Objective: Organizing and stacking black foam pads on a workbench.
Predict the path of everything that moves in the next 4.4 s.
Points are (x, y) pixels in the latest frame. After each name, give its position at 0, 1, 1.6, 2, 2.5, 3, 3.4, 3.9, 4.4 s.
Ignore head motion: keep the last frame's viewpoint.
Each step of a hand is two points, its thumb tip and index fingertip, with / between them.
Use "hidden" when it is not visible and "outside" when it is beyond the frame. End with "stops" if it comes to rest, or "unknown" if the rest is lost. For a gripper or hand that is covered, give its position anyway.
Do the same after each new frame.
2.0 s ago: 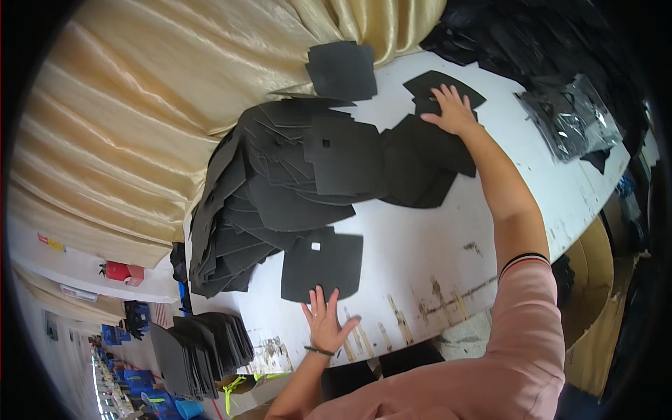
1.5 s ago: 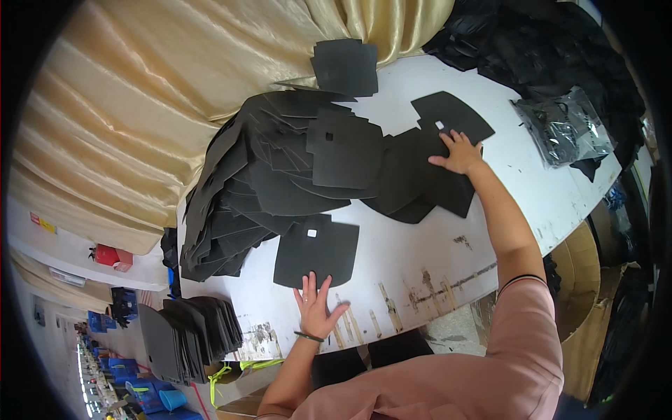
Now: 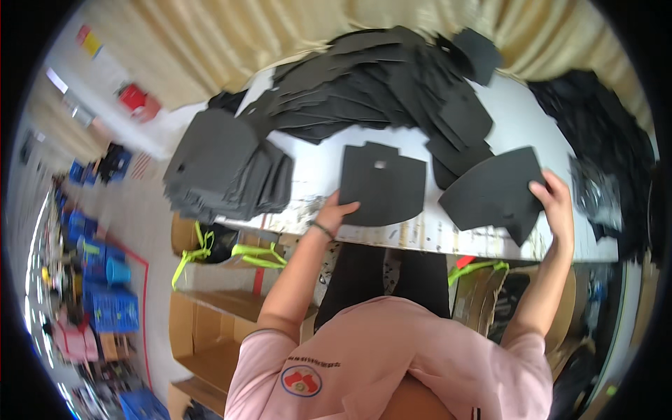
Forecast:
black foam pad with square hole (base of a small stack): (382, 187) (398, 215) (402, 219) (402, 203) (393, 207) (391, 217) (400, 215) (403, 214) (398, 212)
black foam pad with square hole: (491, 191) (396, 213) (399, 218) hidden hidden hidden hidden hidden hidden
black foam pad with square hole: hidden (513, 203) (562, 153) (410, 200) (393, 206) hidden hidden hidden hidden
black foam pad with square hole: (459, 153) (459, 153) (459, 153) (459, 153) (455, 162) (413, 208) (381, 214) (388, 211) (382, 209)
black foam pad with square hole: (446, 175) (446, 175) (446, 175) (446, 175) (446, 175) (446, 175) (455, 168) (466, 174) (458, 171)
left hand: (361, 204)/(361, 189) (367, 212)/(369, 208) (361, 207)/(369, 210) (356, 202)/(369, 199) (361, 214)/(362, 205) (359, 208)/(365, 205) (366, 217)/(367, 208) stops
right hand: (532, 189)/(531, 178) (520, 215)/(543, 211) (568, 191)/(569, 190) (417, 225)/(414, 220) (491, 179)/(498, 184) (464, 226)/(462, 218) (468, 183)/(490, 177) (481, 194)/(496, 192) (467, 192)/(491, 185)

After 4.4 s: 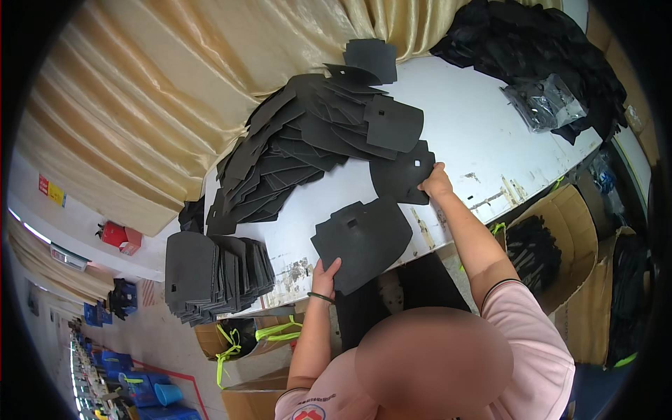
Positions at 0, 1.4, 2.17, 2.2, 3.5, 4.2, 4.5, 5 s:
black foam pad with square hole (base of a small stack): (361, 244) (377, 244) (359, 237) (360, 235) (497, 160) stops
black foam pad with square hole: (402, 174) (379, 233) hidden hidden hidden hidden hidden hidden
batch of black foam pads: hidden hidden hidden hidden (352, 119) (357, 174) (344, 220) (344, 235)
black foam pad with square hole: (394, 124) (394, 124) (394, 124) (394, 124) (394, 124) (394, 124) (394, 124) (428, 208)
left hand: (340, 260)/(336, 252) (340, 256)/(343, 248) (346, 267)/(323, 244) (347, 266)/(324, 243) (342, 139)/(338, 135) (354, 215)/(342, 204) (320, 272)/(322, 264) (313, 274)/(321, 267)
right hand: (418, 188)/(437, 168) (409, 217)/(397, 199) (399, 238)/(395, 203) (399, 236)/(397, 205) (344, 107)/(354, 93) (359, 188)/(364, 159) (360, 254)/(355, 222) (444, 197)/(443, 163)

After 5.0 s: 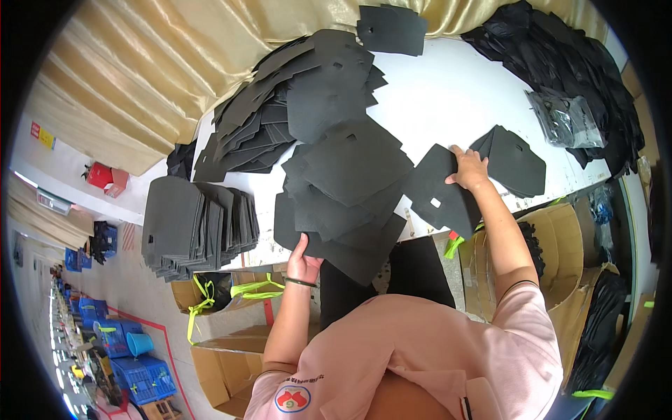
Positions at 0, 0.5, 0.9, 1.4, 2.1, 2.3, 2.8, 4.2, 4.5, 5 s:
batch of black foam pads: (342, 199) (343, 203) (340, 209) (341, 209) (342, 209) (344, 205) (343, 203) (342, 213) (341, 218) (344, 210)
black foam pad with square hole: (443, 191) (431, 122) (355, 172) (349, 153) (348, 147) (368, 111) (366, 105) hidden hidden hidden
small bunch of black foam pads: hidden hidden hidden hidden hidden hidden hidden (331, 197) (328, 202) (430, 121)
right hand: (452, 182)/(459, 147) (467, 129)/(471, 131) (391, 195)/(392, 163) (379, 185)/(362, 150) (385, 170)/(365, 150) (400, 122)/(391, 108) (406, 101)/(400, 91) (344, 185)/(358, 163) (338, 189)/(341, 181) (454, 134)/(443, 102)

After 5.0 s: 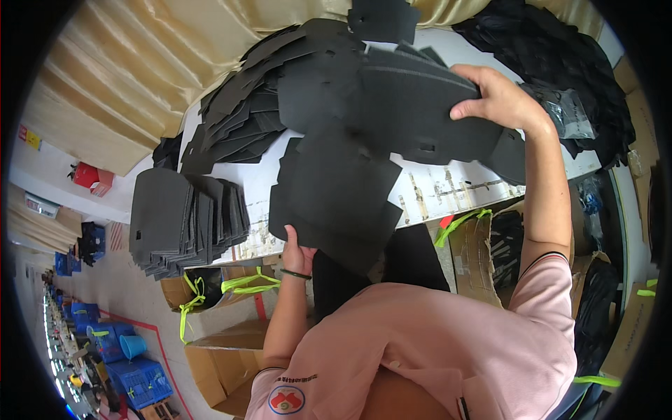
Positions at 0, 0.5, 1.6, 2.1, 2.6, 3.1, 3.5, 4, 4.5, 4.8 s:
batch of black foam pads: (336, 199) (337, 188) (336, 191) (339, 191) (331, 204) (343, 161) (347, 165) (353, 174) (344, 177) (342, 174)
small bunch of black foam pads: (428, 107) (449, 144) (507, 145) stops
left hand: (286, 226)/(304, 217) (287, 225)/(303, 217) (291, 226)/(301, 218) (307, 227)/(309, 218) (310, 225)/(305, 212) (323, 209)/(296, 172) (341, 206)/(313, 173) (343, 209)/(310, 172) stops
right hand: (453, 120)/(441, 89) (453, 148)/(453, 119) (495, 174)/(505, 154) (373, 118)/(385, 108) (349, 186)/(345, 149) (386, 164)/(403, 104) (381, 170)/(387, 120) (383, 178)/(390, 127) (368, 175)/(357, 158) (370, 164)/(360, 150)

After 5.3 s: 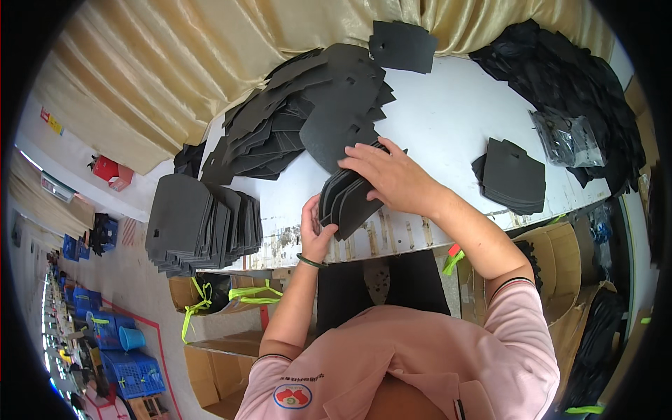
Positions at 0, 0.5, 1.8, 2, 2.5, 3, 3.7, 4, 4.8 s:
batch of black foam pads: (352, 197) (353, 198) (370, 189) (369, 191) (375, 168) (380, 185) (450, 96) (449, 126) (411, 133)
black foam pad with square hole: hidden hidden hidden hidden hidden hidden (374, 189) (343, 184) (355, 173)
left hand: (340, 225)/(320, 196) (320, 224)/(316, 223) (334, 204)/(327, 201) (336, 205)/(330, 202) (323, 195)/(321, 190) (346, 204)/(348, 198) (313, 212)/(313, 208) (292, 216)/(291, 213) (305, 202)/(299, 201)

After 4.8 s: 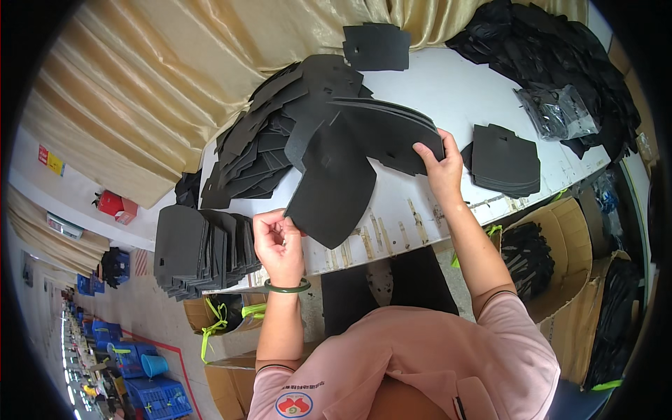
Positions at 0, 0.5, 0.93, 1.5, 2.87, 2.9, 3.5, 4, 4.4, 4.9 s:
batch of black foam pads: (391, 133) (386, 145) (382, 151) (400, 183) (502, 152) stops
black foam pad with square hole: (332, 184) (333, 194) (380, 194) (400, 194) hidden hidden hidden hidden hidden hidden
thin stack of black foam pads: (377, 47) (377, 47) (377, 47) (377, 47) (377, 47) (377, 47) (370, 47) (386, 46) (367, 148) (343, 225)
left hand: (289, 219)/(283, 218) (324, 218)/(339, 204) (433, 241)/(431, 241) (368, 200)/(338, 176) (317, 193)/(312, 191) (318, 192)/(312, 191) (317, 207)/(309, 201) (318, 203)/(316, 201) (307, 198)/(318, 190) (296, 240)/(298, 231)
right hand: (419, 145)/(431, 133) (412, 149)/(422, 132) (410, 156)/(410, 146) (446, 205)/(449, 175) (492, 152)/(497, 136) (484, 138)/(488, 123) (386, 60)/(413, 55) (394, 58)/(402, 52) (404, 171)/(402, 151) (399, 228)/(403, 212)

